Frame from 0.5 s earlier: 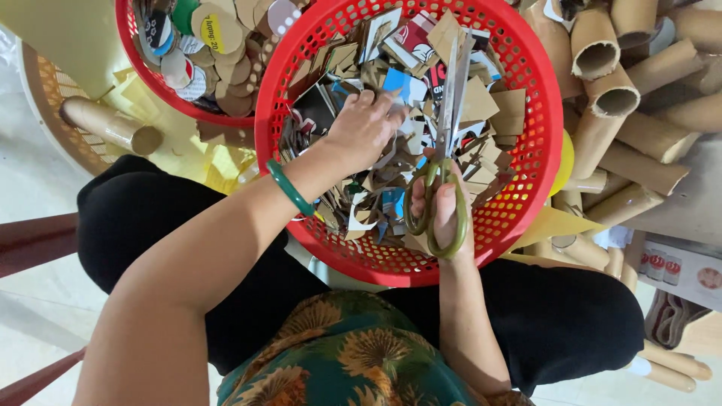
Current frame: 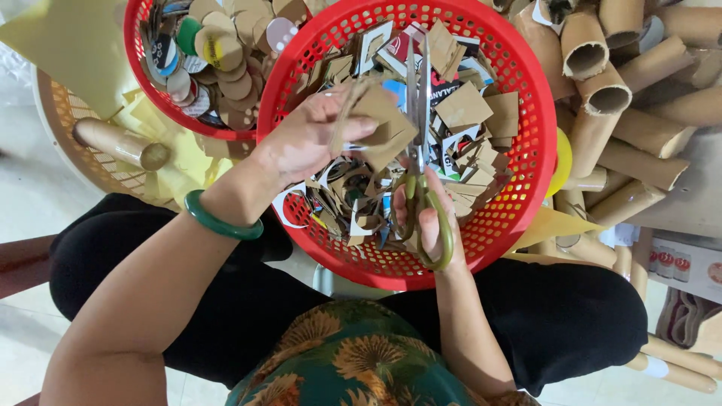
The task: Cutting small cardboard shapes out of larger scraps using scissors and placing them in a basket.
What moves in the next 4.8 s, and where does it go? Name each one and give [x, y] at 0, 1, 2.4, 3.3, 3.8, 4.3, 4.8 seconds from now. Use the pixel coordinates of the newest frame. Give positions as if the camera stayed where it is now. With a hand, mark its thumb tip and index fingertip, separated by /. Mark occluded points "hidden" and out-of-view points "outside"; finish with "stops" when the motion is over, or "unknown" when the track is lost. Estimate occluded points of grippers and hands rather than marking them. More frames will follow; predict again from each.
scissors with olive-green handles: [419, 158] [410, 174] [408, 173] [409, 171] [404, 175] [403, 177] [407, 172]
brown cardboard piece: [381, 126] [374, 125] [372, 124] [365, 128] [362, 132] [366, 134] [362, 121]
left hand: [367, 125]/[386, 105] [374, 126]/[376, 108] [373, 127]/[378, 111] [364, 130]/[368, 101] [364, 130]/[366, 104] [375, 142]/[375, 126] [360, 134]/[369, 109]
right hand: [430, 214]/[405, 161] [426, 237]/[394, 163] [431, 234]/[391, 167] [451, 233]/[390, 172] [431, 233]/[384, 176] [438, 238]/[387, 174] [450, 230]/[389, 169]

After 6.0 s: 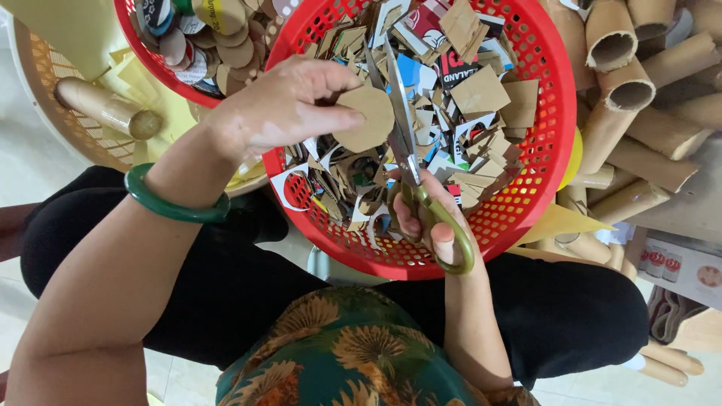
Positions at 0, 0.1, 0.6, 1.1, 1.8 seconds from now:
scissors with olive-green handles: [410, 167] [409, 168] [409, 167] [466, 136] [461, 139]
left hand: [357, 128]/[373, 109] [359, 121]/[374, 103] [359, 121]/[369, 109] outside/[253, 16] [377, 141]/[390, 106]
right hand: [453, 233]/[393, 174] [447, 229]/[392, 171] [444, 229]/[392, 173] [489, 168]/[444, 135] [467, 168]/[445, 138]

